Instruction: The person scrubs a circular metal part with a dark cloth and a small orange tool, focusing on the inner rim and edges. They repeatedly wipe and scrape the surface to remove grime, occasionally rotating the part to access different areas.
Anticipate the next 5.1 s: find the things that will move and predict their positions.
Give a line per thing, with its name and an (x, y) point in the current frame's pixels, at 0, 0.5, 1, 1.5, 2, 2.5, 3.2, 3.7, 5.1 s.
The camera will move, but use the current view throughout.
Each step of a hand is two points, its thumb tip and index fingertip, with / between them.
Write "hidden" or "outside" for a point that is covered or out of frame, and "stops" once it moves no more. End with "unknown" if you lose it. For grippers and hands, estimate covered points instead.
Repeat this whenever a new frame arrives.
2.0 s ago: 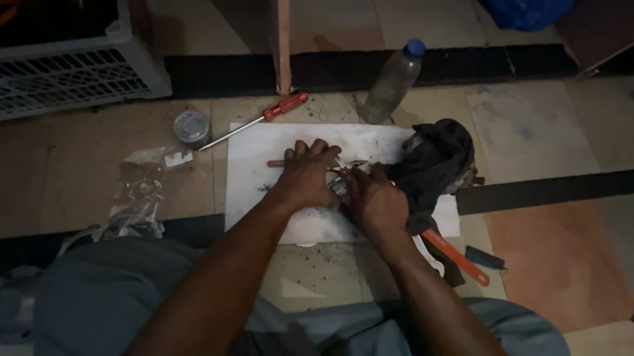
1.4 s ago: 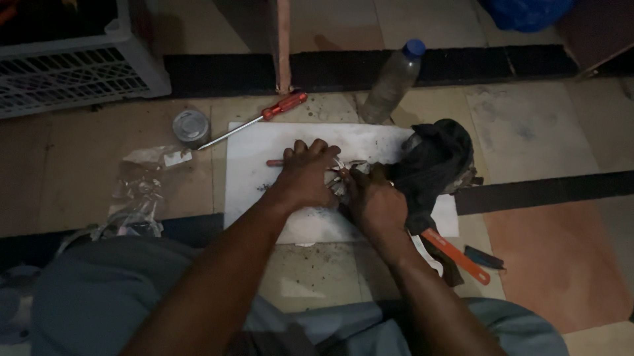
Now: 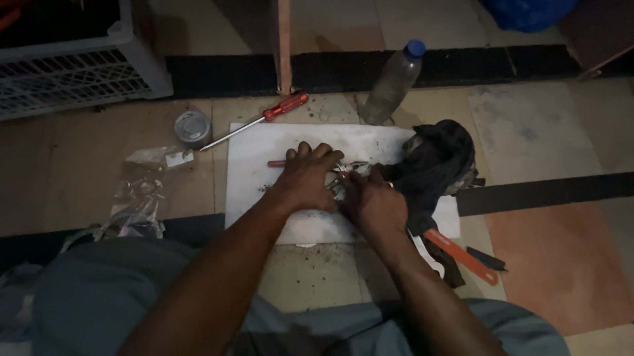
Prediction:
orange hacksaw blade: (459, 255) (454, 251) (479, 260) (462, 262) (460, 263) (457, 257) (469, 267) (456, 259) (474, 258)
left hand: (330, 210)/(341, 156) (324, 213)/(339, 157) (333, 209)/(338, 153) (336, 201)/(334, 148) (341, 194)/(334, 149) (335, 197)/(333, 154) (335, 203)/(336, 153) (338, 205)/(335, 152) (351, 197)/(329, 139)
right hand: (345, 186)/(350, 174) (352, 185)/(347, 168) (348, 204)/(359, 188) (343, 197)/(350, 181) (344, 189)/(351, 181) (349, 189)/(351, 179) (341, 199)/(351, 180) (347, 182)/(351, 176) (358, 193)/(358, 182)

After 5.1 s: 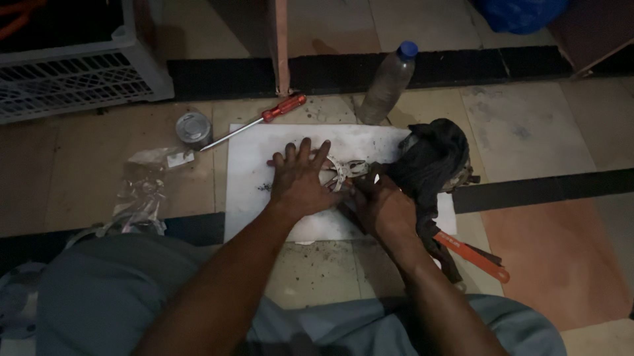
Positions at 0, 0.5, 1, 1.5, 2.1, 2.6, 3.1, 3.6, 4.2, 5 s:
orange hacksaw blade: (469, 254) (455, 261) (460, 266) (455, 258) (460, 263) (459, 260) (461, 253) (460, 262) (459, 242) (452, 227)
left hand: (347, 197)/(326, 141) (330, 196)/(330, 153) (339, 203)/(330, 156) (339, 198)/(333, 153) (339, 200)/(333, 156) (338, 203)/(333, 157) (335, 202)/(335, 157) (341, 198)/(336, 155) (334, 217)/(342, 164) (328, 208)/(341, 156)
right hand: (354, 193)/(355, 182) (345, 182)/(348, 180) (342, 184)/(346, 179) (344, 182)/(349, 181) (344, 185)/(348, 178) (343, 188)/(343, 178) (346, 185)/(349, 181) (343, 188)/(345, 180) (361, 175)/(363, 165) (352, 171)/(351, 160)

